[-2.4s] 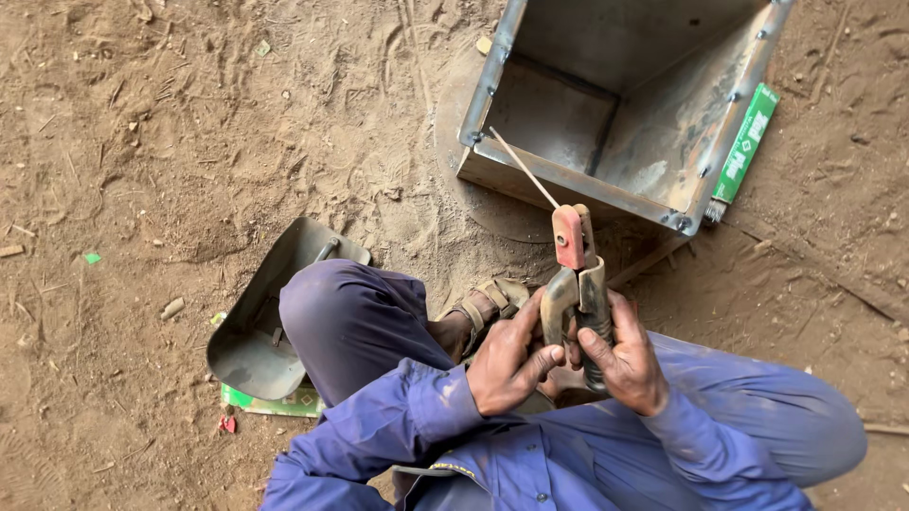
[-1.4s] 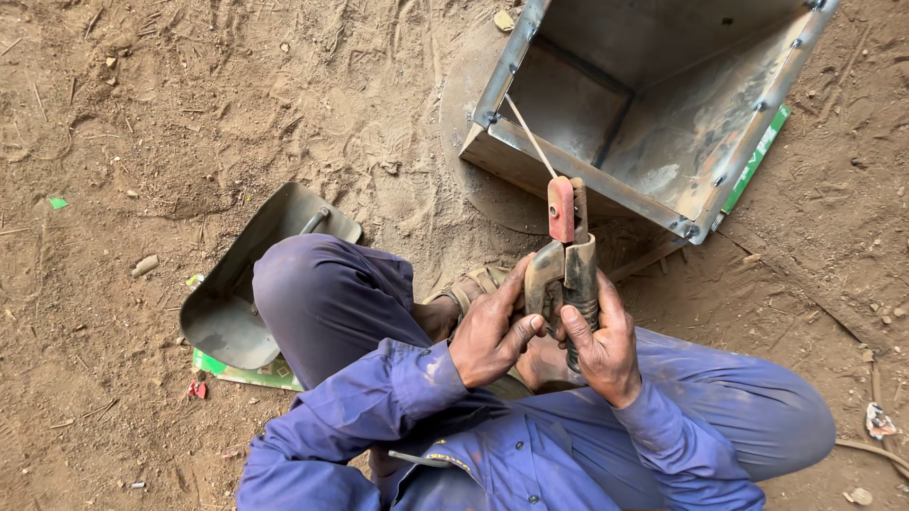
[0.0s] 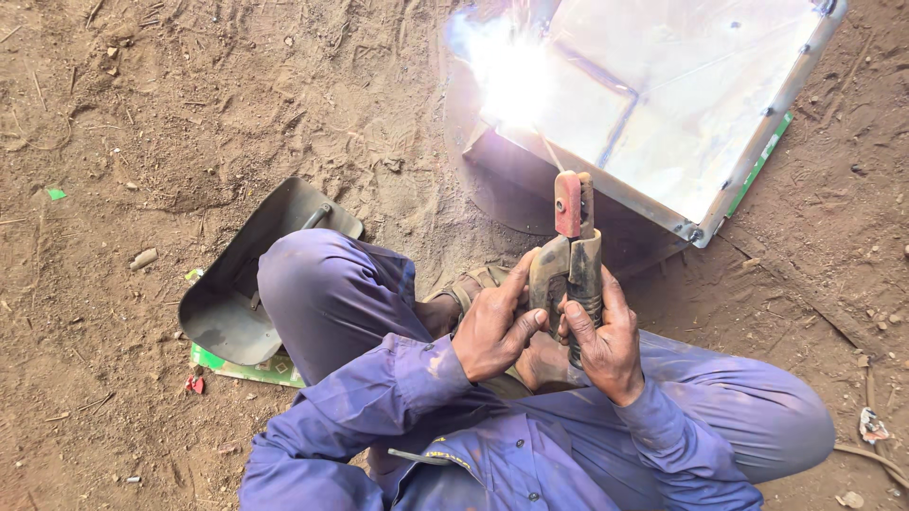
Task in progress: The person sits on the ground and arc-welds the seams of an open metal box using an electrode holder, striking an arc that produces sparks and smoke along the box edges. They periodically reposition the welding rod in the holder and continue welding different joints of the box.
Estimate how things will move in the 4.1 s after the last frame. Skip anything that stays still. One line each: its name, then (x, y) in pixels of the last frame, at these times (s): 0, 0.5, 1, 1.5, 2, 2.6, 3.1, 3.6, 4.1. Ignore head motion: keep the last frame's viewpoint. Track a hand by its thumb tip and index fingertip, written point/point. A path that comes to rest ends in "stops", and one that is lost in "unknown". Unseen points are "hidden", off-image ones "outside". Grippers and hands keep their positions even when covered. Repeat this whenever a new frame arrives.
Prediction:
red-jawed electrode holder with welding rod: (575, 257) (574, 258) (582, 259) (551, 237) (535, 221) stops
left hand: (539, 315)/(536, 246) (542, 316)/(536, 245) (546, 327)/(545, 252) (518, 303)/(519, 233) (509, 290)/(509, 235) (514, 297)/(519, 259) (512, 294)/(521, 263) (507, 296)/(516, 263) (516, 298)/(525, 259)
right hand: (567, 304)/(582, 260) (566, 306)/(581, 262) (573, 305)/(586, 264) (521, 315)/(589, 235) (505, 305)/(571, 216) (514, 311)/(572, 218) stops

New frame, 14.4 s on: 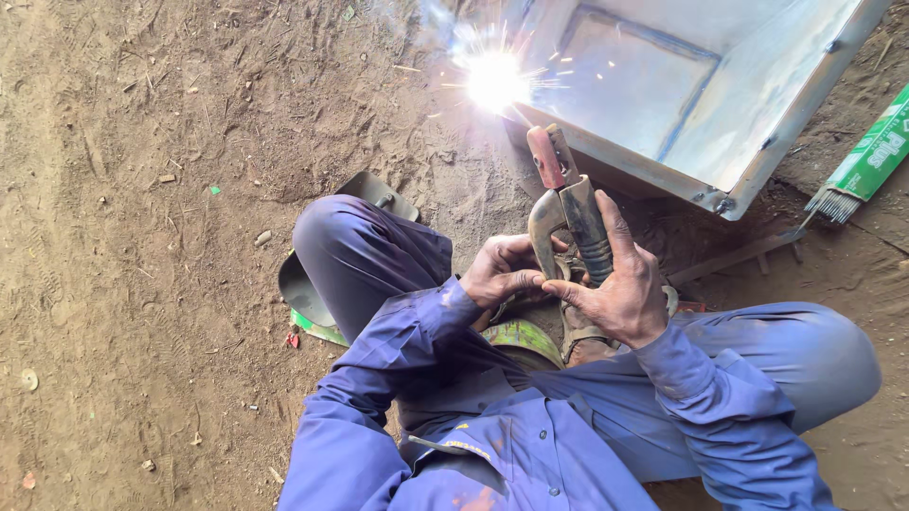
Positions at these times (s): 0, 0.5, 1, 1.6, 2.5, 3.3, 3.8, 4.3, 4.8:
red-jawed electrode holder with welding rod: (570, 200) (569, 199) (590, 197) (601, 233) (593, 241) stops
left hand: (547, 280)/(565, 247) (551, 275)/(571, 245) (561, 277)/(581, 244) (567, 311)/(585, 270) (547, 307)/(568, 266) stops
right hand: (544, 289)/(601, 188) (542, 288)/(601, 185) (581, 257)/(608, 207) (596, 285)/(613, 251) (585, 302)/(610, 249) (582, 301)/(610, 246) (578, 296)/(608, 243) (585, 297)/(613, 245) (585, 298)/(614, 246)

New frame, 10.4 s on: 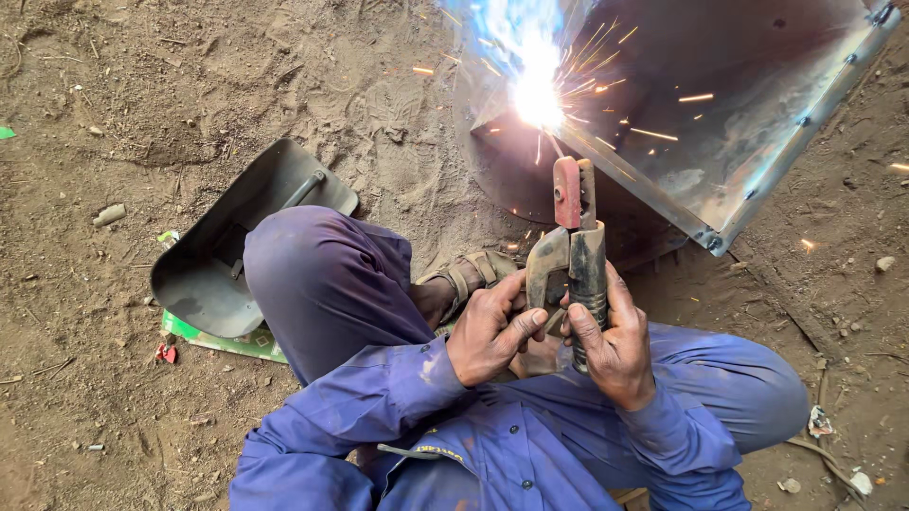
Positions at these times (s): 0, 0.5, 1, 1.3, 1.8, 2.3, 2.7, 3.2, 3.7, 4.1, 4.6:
red-jawed electrode holder with welding rod: (577, 247) (581, 248) (578, 246) (577, 246) (576, 246) (574, 246) (581, 247) (579, 245) (576, 244) (575, 244) (602, 250)
left hand: (544, 313)/(553, 275) (548, 314)/(555, 277) (548, 314)/(553, 274) (549, 312)/(553, 276) (546, 311)/(556, 279) (548, 310)/(556, 287) (549, 316)/(556, 281) (549, 316)/(556, 278) (547, 312)/(552, 276) (543, 313)/(552, 277) (552, 339)/(566, 285)
right hand: (571, 303)/(590, 252) (574, 305)/(592, 254) (573, 304)/(591, 252) (573, 303)/(589, 252) (573, 301)/(591, 250) (571, 301)/(587, 250) (574, 306)/(593, 254) (573, 303)/(588, 252) (571, 301)/(587, 248) (572, 299)/(585, 249) (590, 304)/(603, 258)

